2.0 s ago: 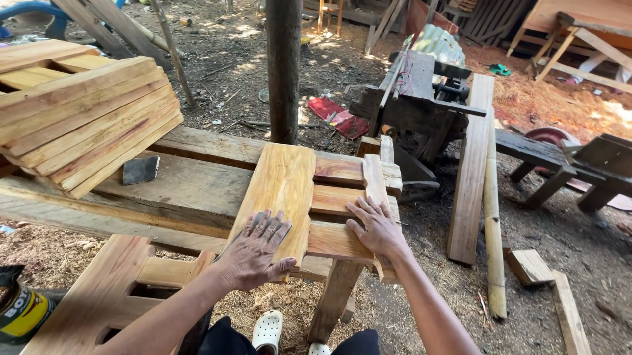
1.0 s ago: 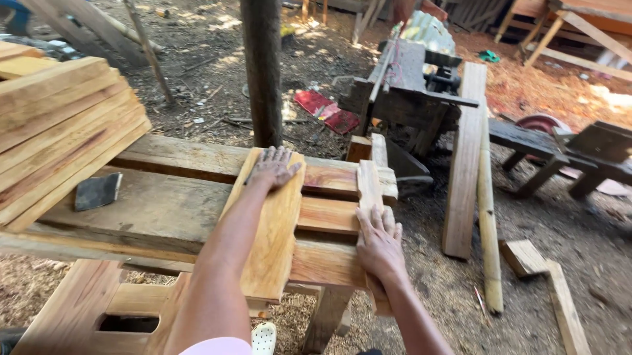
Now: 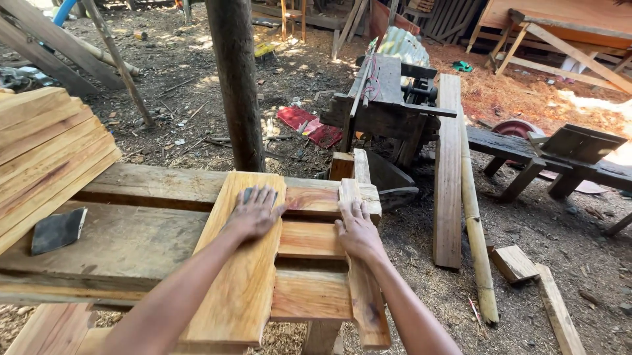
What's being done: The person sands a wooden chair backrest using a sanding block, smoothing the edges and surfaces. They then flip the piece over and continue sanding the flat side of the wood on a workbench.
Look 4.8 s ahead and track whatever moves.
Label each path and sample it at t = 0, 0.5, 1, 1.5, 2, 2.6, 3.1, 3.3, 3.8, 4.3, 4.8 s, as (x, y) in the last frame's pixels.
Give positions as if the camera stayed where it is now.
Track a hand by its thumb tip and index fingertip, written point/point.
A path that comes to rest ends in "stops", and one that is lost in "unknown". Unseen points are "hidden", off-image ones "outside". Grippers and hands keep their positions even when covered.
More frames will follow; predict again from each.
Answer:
grey sandpaper sheet: (253, 201) (251, 196) (218, 305) (252, 191) (251, 208) (222, 296) (248, 194) (248, 190) (233, 308) (268, 202) (271, 201)
left hand: (285, 204)/(272, 186) (286, 192)/(271, 176) (258, 321)/(247, 277) (287, 191)/(270, 175) (287, 204)/(266, 186) (259, 311)/(246, 271) (279, 191)/(263, 176) (281, 188)/(263, 171) (269, 325)/(253, 281) (300, 207)/(284, 186) (305, 200)/(287, 180)

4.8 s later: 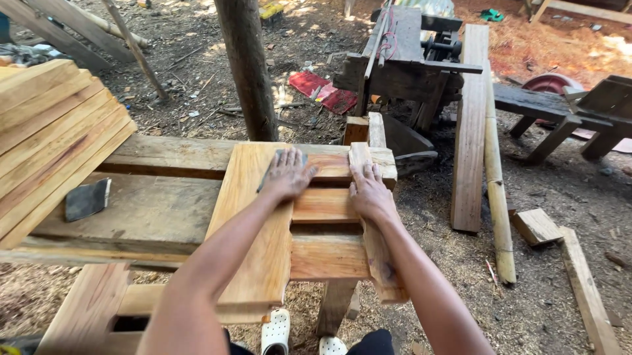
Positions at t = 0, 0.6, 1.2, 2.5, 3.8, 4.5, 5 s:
grey sandpaper sheet: (281, 168) (265, 254) (274, 151) (275, 161) (257, 171) (225, 241) (229, 200)
left hand: (315, 166)/(297, 147) (298, 273)/(283, 233) (306, 145)/(291, 132) (294, 161)/(290, 142) (280, 170)/(272, 154) (250, 246)/(233, 215) (254, 203)/(238, 181)

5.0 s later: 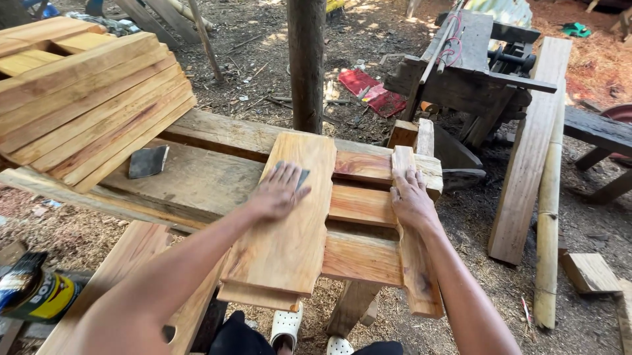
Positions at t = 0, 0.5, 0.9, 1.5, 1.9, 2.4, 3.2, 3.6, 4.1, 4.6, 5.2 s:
grey sandpaper sheet: (286, 180) (295, 146) (270, 239) (298, 151) (303, 153) (257, 260) (282, 152) (243, 249) (270, 175) (286, 151) (247, 237)
left hand: (309, 187)/(296, 164) (323, 142)/(306, 128) (295, 255)/(286, 217) (326, 156)/(313, 138) (329, 155)/(312, 137) (288, 279)/(275, 237) (308, 152)/(290, 136) (267, 269)/(253, 230) (296, 179)/(280, 158) (313, 151)/(294, 134) (273, 256)/(259, 216)

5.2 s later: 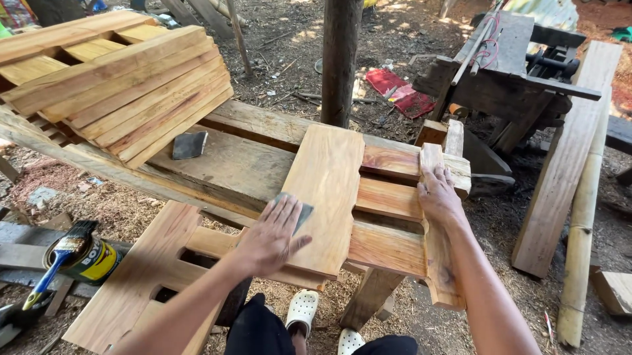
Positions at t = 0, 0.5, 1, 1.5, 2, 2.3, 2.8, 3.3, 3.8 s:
grey sandpaper sheet: (284, 218) (318, 132) (302, 199) (304, 185) (318, 134) (297, 180) (291, 205) (323, 131) (304, 233)
left hand: (308, 238)/(295, 199) (350, 131)/(334, 116) (327, 215)/(312, 182) (329, 195)/(316, 167) (347, 133)/(332, 118) (324, 191)/(307, 164) (318, 220)/(304, 187) (354, 132)/(337, 115) (331, 259)/(321, 216)

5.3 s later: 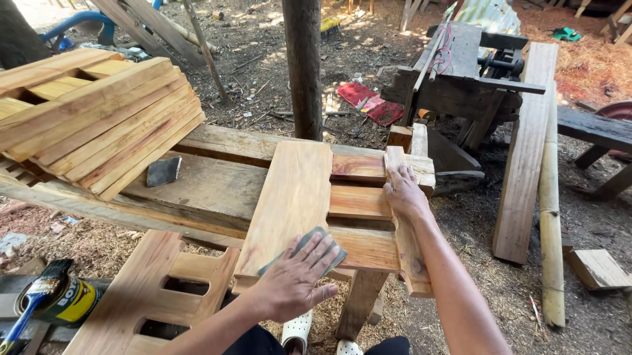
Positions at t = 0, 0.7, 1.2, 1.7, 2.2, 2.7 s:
grey sandpaper sheet: (309, 254) (314, 153) (324, 193) (305, 246) (307, 161) (293, 187)
left hand: (335, 287)/(336, 245) (344, 153)/(332, 138) (350, 204)/(344, 179) (328, 270)/(325, 234) (335, 163)/(323, 146) (323, 192)/(309, 169)

